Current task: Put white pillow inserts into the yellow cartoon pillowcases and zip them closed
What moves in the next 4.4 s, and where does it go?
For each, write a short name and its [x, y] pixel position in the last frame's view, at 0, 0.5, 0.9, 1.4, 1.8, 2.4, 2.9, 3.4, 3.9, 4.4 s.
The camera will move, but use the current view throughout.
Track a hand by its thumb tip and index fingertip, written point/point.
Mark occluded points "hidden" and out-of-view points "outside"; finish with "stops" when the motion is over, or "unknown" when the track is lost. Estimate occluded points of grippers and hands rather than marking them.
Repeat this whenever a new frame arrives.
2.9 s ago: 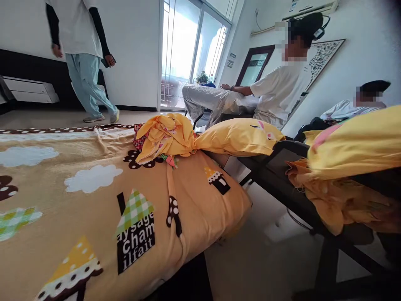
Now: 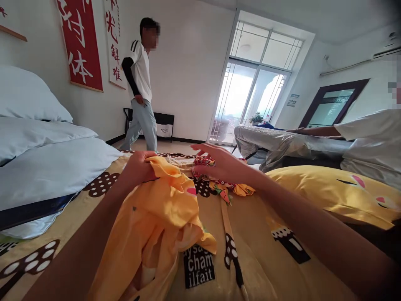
yellow cartoon rabbit pillowcase: [157, 213] [171, 211] [198, 204] [199, 191] [189, 193] [185, 192] [184, 194] [182, 199] [174, 212] [167, 194]
left hand: [162, 167]/[162, 166] [168, 176]/[171, 175] [172, 194]/[180, 186] [168, 165]/[158, 173] [136, 145]/[135, 153] [126, 142]/[125, 152] [122, 145]/[123, 153] [128, 156]/[128, 157] [145, 142]/[148, 147] [47, 127]/[53, 129]
right hand: [193, 169]/[188, 147] [199, 153]/[188, 147] [220, 123]/[217, 123] [247, 114]/[246, 117] [239, 135]/[244, 138] unknown

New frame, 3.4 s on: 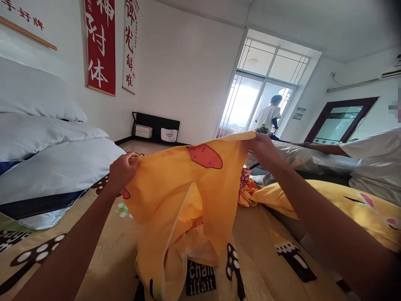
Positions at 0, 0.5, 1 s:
yellow cartoon rabbit pillowcase: [185, 205] [176, 218] [167, 198]
left hand: [141, 159]/[141, 159] [161, 147]/[163, 152] [81, 129]/[85, 131]
right hand: [241, 139]/[239, 143] [177, 177]/[189, 178] [207, 171]/[217, 172]

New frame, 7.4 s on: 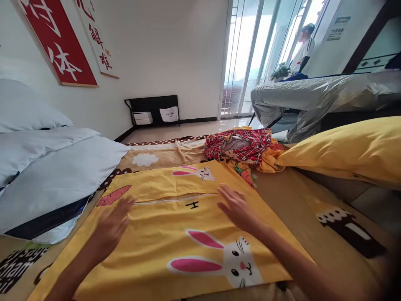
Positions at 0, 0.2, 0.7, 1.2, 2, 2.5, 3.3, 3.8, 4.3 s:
right hand: [218, 205]/[216, 191] [167, 236]/[171, 213] [184, 238]/[180, 223] [209, 227]/[209, 209] [192, 260]/[192, 234] [189, 236]/[184, 216] [176, 195]/[174, 186] [200, 169]/[201, 165] [201, 171]/[200, 168]

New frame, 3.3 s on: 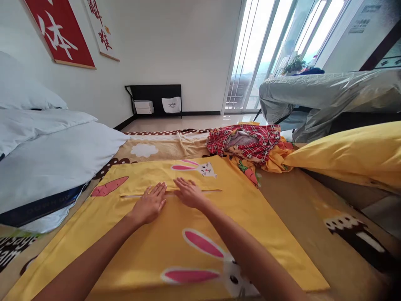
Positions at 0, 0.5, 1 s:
left hand: [165, 199]/[167, 186] [140, 173]/[141, 167] [144, 172]/[148, 166]
right hand: [175, 191]/[174, 181] [201, 164]/[202, 160] [202, 166]/[201, 163]

